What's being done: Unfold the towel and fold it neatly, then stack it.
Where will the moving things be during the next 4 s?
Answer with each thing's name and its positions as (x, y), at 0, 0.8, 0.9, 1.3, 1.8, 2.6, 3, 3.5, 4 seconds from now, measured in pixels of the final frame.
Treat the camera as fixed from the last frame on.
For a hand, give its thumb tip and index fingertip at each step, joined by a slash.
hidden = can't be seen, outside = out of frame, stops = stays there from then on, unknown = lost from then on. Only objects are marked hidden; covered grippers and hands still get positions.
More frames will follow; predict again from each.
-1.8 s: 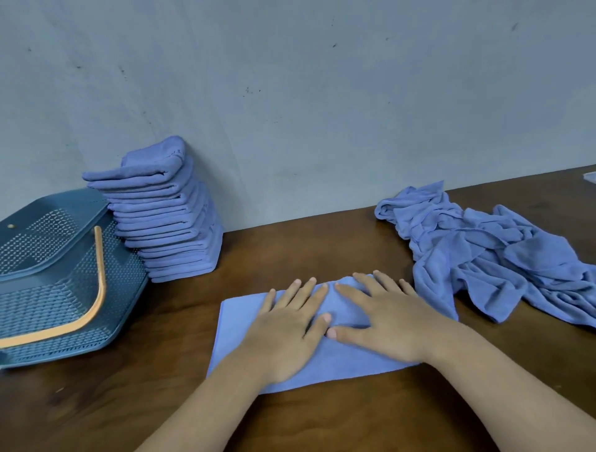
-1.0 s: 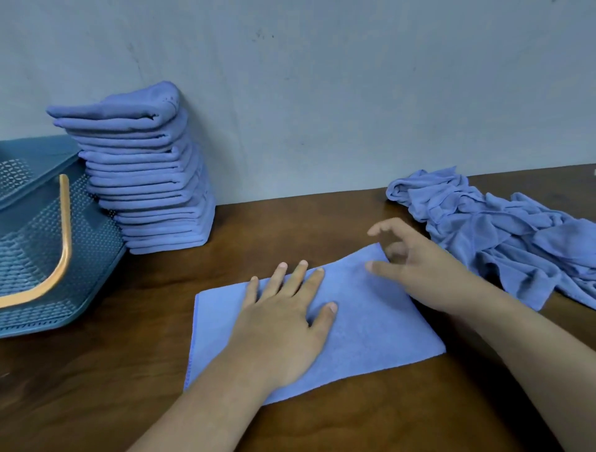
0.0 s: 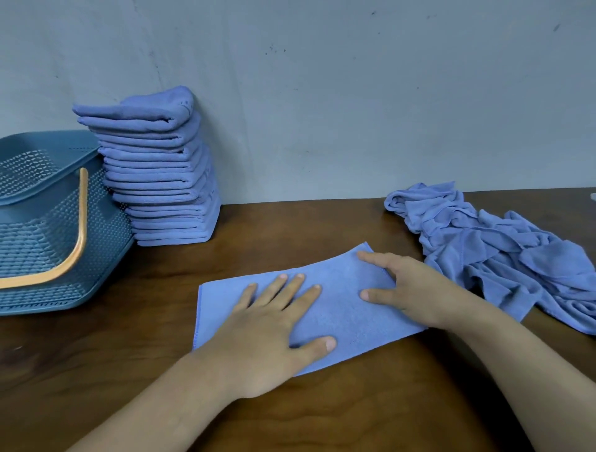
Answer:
blue towel with printed lettering: (315, 312) (288, 317) (280, 316) (236, 334) (230, 333) (233, 329) (240, 333) (255, 330) (246, 299)
left hand: (332, 337)/(323, 278) (189, 273)/(195, 272) (186, 271)/(192, 270) (182, 268)/(189, 271) (189, 276)/(199, 277) (197, 287)/(195, 268) (232, 309)/(234, 270) (232, 307)/(229, 268) (206, 262)/(201, 254)
right hand: (361, 294)/(358, 253) (334, 262)/(309, 221) (320, 258)/(294, 218) (233, 304)/(218, 262) (217, 305)/(209, 260) (223, 349)/(238, 281) (219, 353)/(238, 277) (272, 287)/(284, 290) (272, 258)/(277, 233)

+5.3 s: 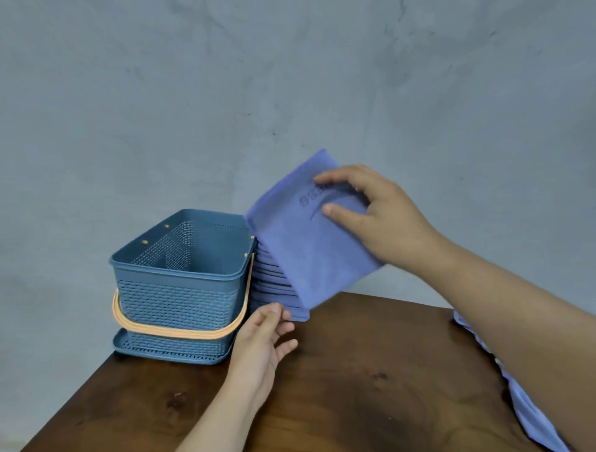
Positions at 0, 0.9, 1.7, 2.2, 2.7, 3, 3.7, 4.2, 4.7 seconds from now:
blue towel with printed lettering: (312, 233) (294, 193) (295, 203) stops
blue towel: (544, 384) (544, 384) (544, 384) (544, 384) (544, 384) (538, 370) (440, 366) (419, 350) (412, 370)
twisted blue towel: (589, 420) (589, 420) (589, 420) (589, 420) (589, 420) (589, 420) (589, 420) outside outside
left hand: (281, 307)/(284, 308) (292, 313)/(304, 331) (315, 330)/(321, 344) (351, 397)/(360, 387) (372, 371)/(376, 376) (385, 376)/(391, 372) (385, 395)/(401, 390) (320, 356)/(322, 369) (446, 420)/(422, 337)
right hand: (330, 207)/(319, 181) (312, 194)/(310, 187) (369, 271)/(361, 271) (467, 366)/(468, 346) (481, 360)/(499, 350) (451, 362)/(452, 334) (437, 389)/(428, 348) (488, 374)/(501, 350) (439, 385)/(422, 358)

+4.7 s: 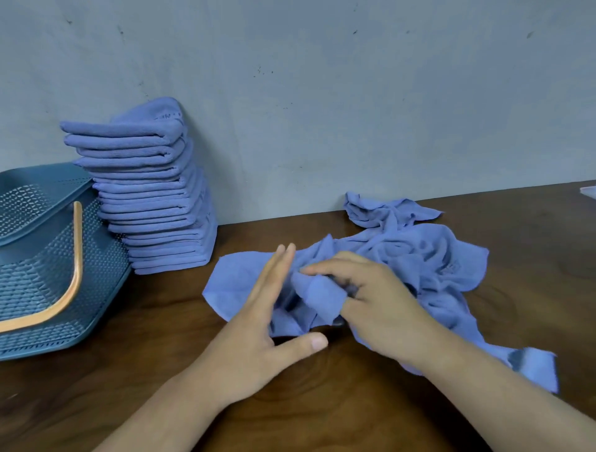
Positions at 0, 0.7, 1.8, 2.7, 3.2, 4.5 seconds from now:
blue towel: (312, 284) (275, 315) (294, 378) (325, 368) (324, 384) (321, 363)
twisted blue towel: (447, 289) (469, 270) (508, 277) stops
left hand: (322, 335)/(291, 247) (223, 296)/(212, 317) (290, 311)/(283, 323) (310, 339)/(290, 356) (291, 330)/(298, 265) (218, 274)/(221, 253)
right hand: (328, 295)/(301, 271) (427, 263)/(427, 246) (348, 341)/(337, 322) (367, 271)/(356, 278) (324, 309)/(313, 317) (361, 264)/(356, 260)

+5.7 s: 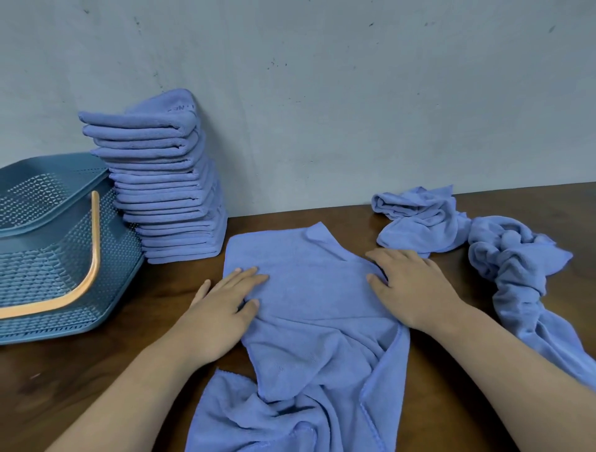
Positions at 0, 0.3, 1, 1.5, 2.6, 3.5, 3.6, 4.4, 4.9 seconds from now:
blue towel: (312, 340) (310, 339) (315, 329) (310, 334) (301, 339) (308, 349) (312, 346) (318, 376) (316, 390)
left hand: (255, 295)/(268, 272) (250, 295)/(268, 270) (246, 285)/(253, 257) (249, 279)/(244, 257) (254, 305)/(254, 313) (252, 367)/(235, 394) (221, 377)/(202, 402) outside outside
right hand: (373, 273)/(366, 250) (337, 273)/(321, 257) (347, 233)/(350, 247) (347, 243)/(349, 226) (360, 302)/(354, 302) (388, 399)/(411, 412) (416, 406)/(438, 415) outside outside

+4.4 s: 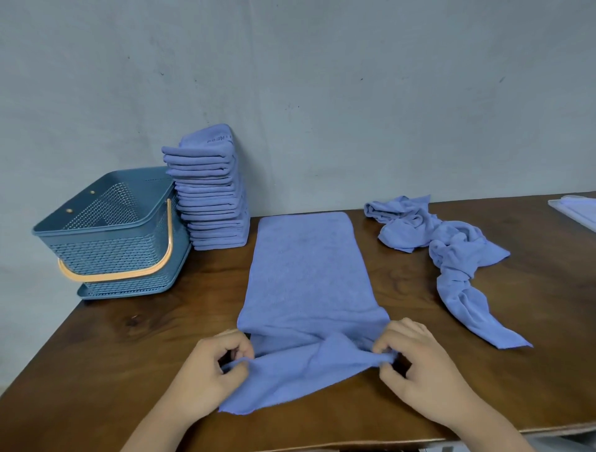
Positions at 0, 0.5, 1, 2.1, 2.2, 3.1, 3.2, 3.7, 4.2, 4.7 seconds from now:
blue towel: (312, 312) (310, 319) (312, 317) (322, 332) (322, 331) (320, 305) (317, 306) (313, 296) (312, 296) (318, 307)
left hand: (246, 362)/(246, 365) (239, 393)/(256, 369) (255, 334)/(254, 347) (266, 338)/(267, 314) (263, 326)/(272, 304) (258, 228)/(263, 241) (258, 233)/(256, 239) (261, 268)/(268, 267) (270, 269)/(272, 252) (276, 270)/(268, 255)
right hand: (385, 363)/(382, 360) (371, 368)/(362, 363) (385, 313)/(379, 341) (377, 332)/(378, 307) (377, 309)/(378, 291) (347, 225)/(353, 233) (342, 229)/(347, 231) (354, 258)/(344, 253) (345, 261)/(340, 249) (345, 258)/(349, 249)

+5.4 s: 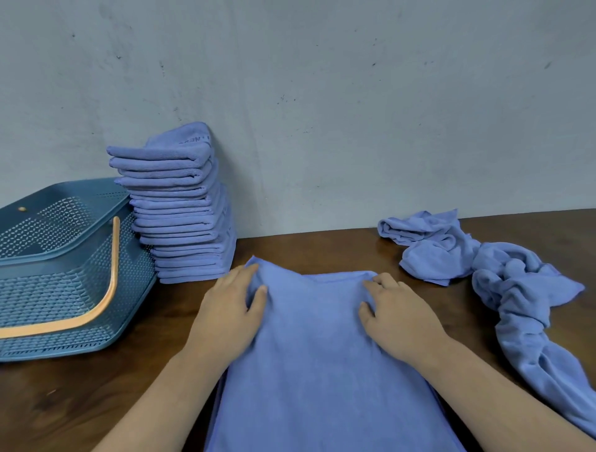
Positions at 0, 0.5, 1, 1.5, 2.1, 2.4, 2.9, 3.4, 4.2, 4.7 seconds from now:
blue towel: (321, 359) (322, 363) (322, 357) (319, 357) (327, 365) (327, 367) (325, 374) (325, 367) (328, 368) (324, 372)
left hand: (263, 288)/(256, 265) (259, 299)/(252, 276) (260, 283)/(254, 265) (255, 291)/(252, 271) (292, 361)/(290, 315) (275, 353)/(255, 303) (242, 338)/(228, 356) (294, 320)/(288, 297) (257, 288)/(257, 271) (281, 369)/(273, 320)
right hand: (366, 301)/(365, 283) (365, 288)/(368, 267) (363, 288)/(367, 268) (362, 287)/(367, 264) (326, 323)/(328, 281) (326, 328)/(330, 284) (326, 327)/(331, 285) (324, 329)/(330, 283) (354, 298)/(358, 267) (327, 381)/(329, 321)

